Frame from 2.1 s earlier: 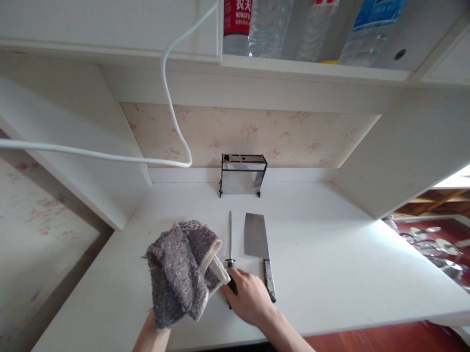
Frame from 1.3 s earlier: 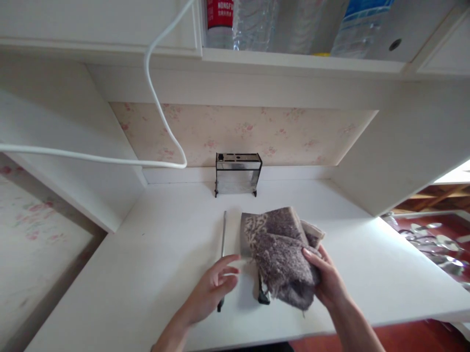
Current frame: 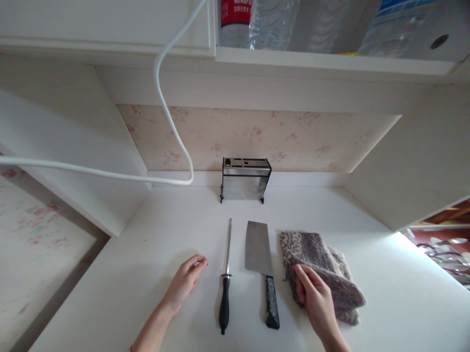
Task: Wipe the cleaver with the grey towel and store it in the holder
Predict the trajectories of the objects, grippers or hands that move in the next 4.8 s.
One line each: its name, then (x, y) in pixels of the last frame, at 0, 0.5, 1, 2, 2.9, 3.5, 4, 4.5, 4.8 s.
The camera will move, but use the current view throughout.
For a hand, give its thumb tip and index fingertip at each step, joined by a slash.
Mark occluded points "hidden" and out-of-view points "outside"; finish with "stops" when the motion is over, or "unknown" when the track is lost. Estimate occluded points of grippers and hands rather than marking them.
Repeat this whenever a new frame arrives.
black-handled steel cleaver: (262, 265) (262, 265) (262, 265) (305, 215) (286, 140) (289, 145) (268, 156) (265, 163) (270, 166)
left hand: (207, 261)/(207, 267) (205, 260)/(205, 266) (204, 262)/(204, 266) (203, 261)/(204, 264) (200, 261)/(203, 264) (201, 260)/(203, 262) (200, 260)/(202, 263) (204, 261)/(206, 266) (212, 290)/(227, 281)
right hand: (297, 270)/(293, 272) (287, 284)/(286, 295) (295, 307)/(268, 290) (311, 218)/(312, 210) (308, 123)/(307, 128) (310, 126)/(308, 133) (273, 143)/(277, 148) (262, 159)/(266, 163) (265, 163)/(270, 169)

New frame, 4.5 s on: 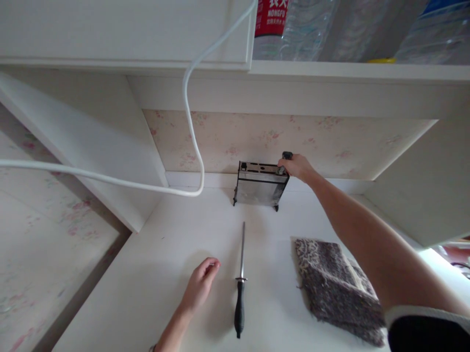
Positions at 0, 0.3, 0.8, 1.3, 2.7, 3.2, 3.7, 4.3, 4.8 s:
black-handled honing steel: (241, 280) (241, 280) (246, 280) (258, 203) (272, 169) (273, 174) (328, 176) stops
black-handled steel cleaver: (283, 168) (288, 172) (289, 175) (351, 178) stops
black and steel knife holder: (260, 185) (260, 185) (260, 185) (260, 185) (260, 185) (260, 185) (266, 197) (305, 195) (313, 194)
left hand: (220, 263)/(222, 268) (228, 293)/(242, 285) (251, 318)/(251, 319) (235, 195)/(220, 182) (278, 152)/(270, 149) (275, 166)/(264, 157) (241, 198)/(242, 197) (280, 195)/(279, 194) unknown
right hand: (280, 164)/(283, 168) (284, 168)/(288, 174) (283, 175)/(290, 180) (304, 208)/(299, 206) (323, 250)/(317, 248) (323, 251)/(317, 249) (323, 252)/(316, 250) (321, 251)/(315, 249) (319, 254)/(313, 252)

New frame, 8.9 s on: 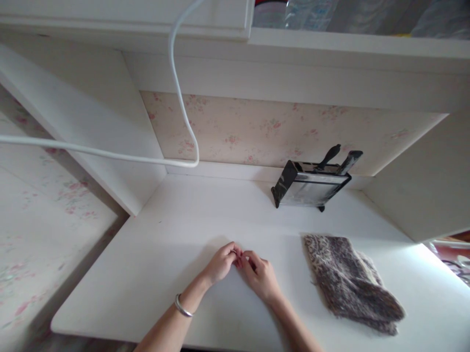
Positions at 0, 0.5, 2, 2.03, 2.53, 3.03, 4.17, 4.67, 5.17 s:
black and steel knife holder: (310, 186) (310, 186) (310, 186) (310, 186) (310, 186) (310, 186) hidden hidden (252, 194)
left hand: (238, 257)/(240, 258) (237, 255)/(237, 254) (237, 255)/(238, 255) (237, 255)/(238, 255) (237, 256)/(238, 258) (237, 255)/(240, 257) (235, 255)/(238, 256) (237, 250)/(238, 251) (253, 171)/(249, 162)

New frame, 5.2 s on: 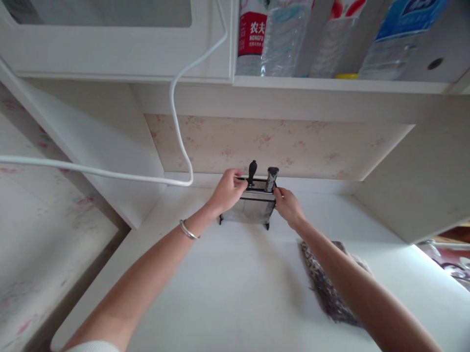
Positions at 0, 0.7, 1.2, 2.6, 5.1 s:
black-handled honing steel: (250, 180) (251, 153) (220, 144) (141, 264) hidden
black-handled steel cleaver: (271, 183) (271, 183) (271, 183) (223, 170) (181, 258)
black and steel knife holder: (248, 202) (246, 202) (245, 201) (210, 216) (221, 191)
left hand: (246, 182)/(242, 174) (256, 136)/(253, 135) (210, 126)/(204, 123) (128, 288)/(119, 282) (208, 190)/(204, 185)
right hand: (275, 189)/(271, 192) (273, 190)/(270, 189) (274, 191)/(272, 190) (232, 165)/(241, 139) (336, 278)/(333, 269)

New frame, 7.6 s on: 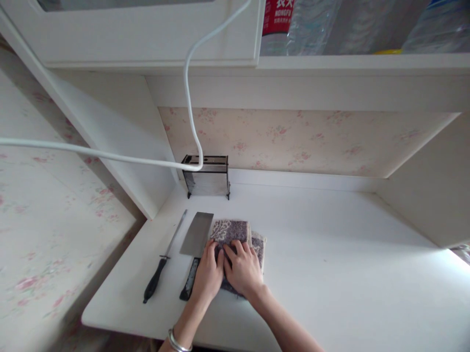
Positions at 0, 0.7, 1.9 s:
left hand: (221, 253)/(219, 244) (224, 284)/(227, 271) (250, 301)/(254, 307)
right hand: (227, 256)/(224, 247) (260, 263)/(252, 259) (264, 266)/(256, 263)

